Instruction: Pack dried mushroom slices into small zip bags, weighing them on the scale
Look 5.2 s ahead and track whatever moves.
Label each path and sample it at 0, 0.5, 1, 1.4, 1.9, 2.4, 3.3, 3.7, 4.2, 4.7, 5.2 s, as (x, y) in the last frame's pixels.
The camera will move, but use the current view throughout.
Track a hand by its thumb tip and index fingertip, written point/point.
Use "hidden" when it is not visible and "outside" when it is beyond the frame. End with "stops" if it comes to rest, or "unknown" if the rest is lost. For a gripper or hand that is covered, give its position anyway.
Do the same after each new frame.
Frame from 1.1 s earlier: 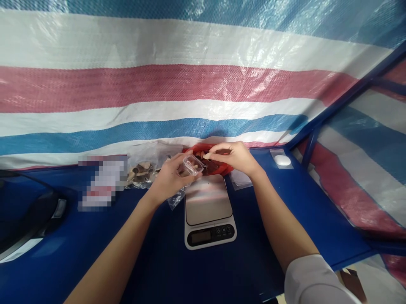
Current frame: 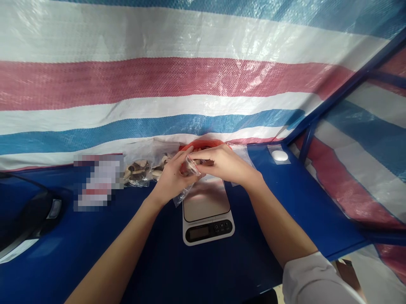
clear zip bag with mushroom slices: (186, 179) (188, 180) (197, 182) (204, 186) (208, 187) (208, 186) (208, 186) (208, 186) (208, 186) (211, 191) (210, 194)
left hand: (205, 174)/(199, 147) (205, 172)/(195, 144) (202, 162)/(201, 162) (202, 166)/(202, 162) (195, 193)/(194, 176) (179, 192)/(179, 179) (180, 201)/(181, 185) (180, 201)/(181, 185) (180, 201)/(181, 185) (185, 198)/(188, 182) (197, 198)/(198, 180)
right hand: (197, 166)/(188, 169) (197, 162)/(193, 167) (207, 167)/(202, 166) (220, 177)/(218, 175) (232, 183)/(231, 178) (251, 171)/(245, 167) (236, 188)/(232, 176) unknown

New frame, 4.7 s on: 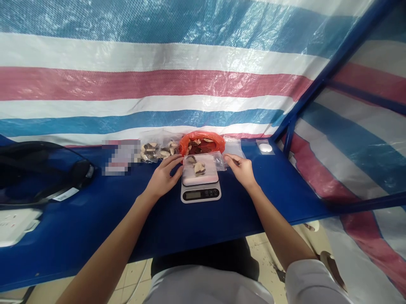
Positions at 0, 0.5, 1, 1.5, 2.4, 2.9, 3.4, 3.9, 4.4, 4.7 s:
clear zip bag with mushroom slices: (203, 165) (202, 167) (200, 167) (195, 161) (202, 163) (202, 165) (202, 169) stops
left hand: (183, 167)/(186, 159) (192, 168)/(194, 158) (192, 162)/(194, 156) (201, 146)/(202, 145) (198, 142)/(197, 149) (191, 148)/(191, 152) (194, 153)/(193, 156) (190, 152)/(189, 153) (193, 152)/(191, 154) (194, 153)/(191, 156)
right hand: (224, 157)/(221, 156) (218, 161)/(218, 157) (213, 158)/(212, 154) (205, 150)/(202, 148) (211, 143)/(211, 146) (213, 147)/(213, 152) (210, 149)/(211, 154) (211, 150)/(211, 157) (208, 151)/(209, 158) (206, 152)/(207, 158)

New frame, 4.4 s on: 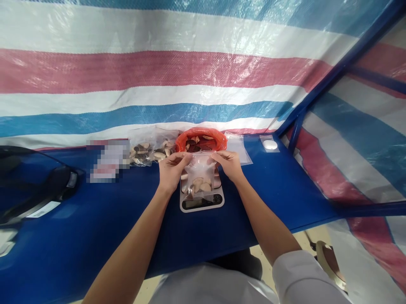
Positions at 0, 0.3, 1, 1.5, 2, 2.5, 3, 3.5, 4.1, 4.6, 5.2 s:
left hand: (192, 155)/(189, 157) (193, 156)/(190, 158) (196, 158)/(194, 158) (199, 161)/(197, 161) (199, 162)/(197, 161) (200, 161)/(197, 161) (201, 162)/(197, 161) (205, 158)/(202, 157) (206, 158)/(203, 157) (205, 159)/(200, 158) (202, 158)/(200, 158)
right hand: (210, 153)/(210, 160) (207, 154)/(208, 160) (205, 158)/(206, 159) (205, 160)/(206, 161) (206, 162)/(205, 163) (207, 161)/(206, 164) (205, 162)/(202, 162) (209, 160)/(205, 162) (211, 157)/(209, 160) (209, 157)/(208, 160) (207, 157)/(206, 160)

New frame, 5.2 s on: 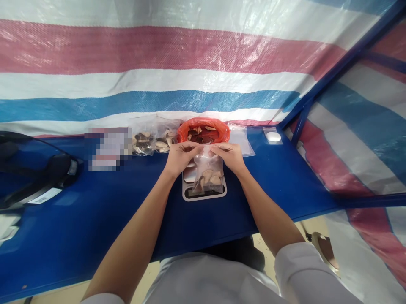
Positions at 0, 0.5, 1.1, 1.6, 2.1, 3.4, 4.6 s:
clear zip bag with mushroom slices: (207, 171) (205, 171) (203, 163) (184, 151) (162, 130) (155, 136) (164, 134)
left hand: (206, 147)/(203, 148) (203, 147)/(200, 147) (194, 142)/(195, 146) (166, 131)/(171, 135) (144, 136)/(149, 133) (144, 135)/(150, 129) (173, 168)/(178, 160)
right hand: (210, 147)/(209, 150) (211, 145)/(210, 149) (213, 141)/(211, 146) (190, 147)/(189, 141) (163, 122)/(163, 118) (152, 144)/(152, 132) (227, 157)/(223, 151)

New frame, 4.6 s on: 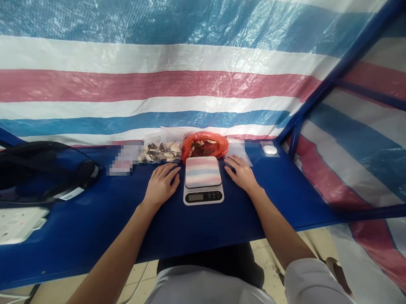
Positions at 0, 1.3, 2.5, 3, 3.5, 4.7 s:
empty clear zip bag: (237, 152) (237, 152) (235, 155) (234, 156) (207, 163) (195, 162)
left hand: (177, 174)/(181, 168) (181, 174)/(184, 166) (183, 174)/(185, 165) (180, 168)/(181, 164) (200, 150)/(203, 151) (197, 152)/(196, 154)
right hand: (226, 167)/(223, 161) (226, 169)/(224, 167) (231, 161)/(228, 160) (238, 159)/(235, 160) (223, 155)/(219, 155) (198, 146)/(196, 147)

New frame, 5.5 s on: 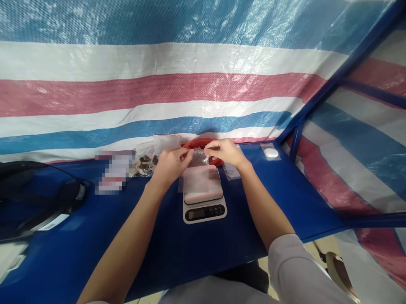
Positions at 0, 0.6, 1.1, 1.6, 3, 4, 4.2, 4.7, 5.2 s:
empty clear zip bag: (194, 172) (195, 174) (198, 170) (202, 168) (200, 168) (198, 164) stops
left hand: (192, 151)/(189, 162) (197, 156)/(193, 165) (199, 158)/(196, 167) (204, 159)/(198, 147) (210, 170)/(202, 145) (211, 166)/(202, 147) (212, 168)/(202, 147) (210, 171)/(202, 146) (207, 164)/(199, 146)
right hand: (205, 151)/(205, 155) (200, 159)/(199, 163) (203, 159)/(207, 166) (209, 157)/(207, 159) (203, 157)/(203, 161) (202, 156)/(207, 161) (203, 157)/(209, 163) (204, 155)/(207, 162) (206, 152)/(207, 157)

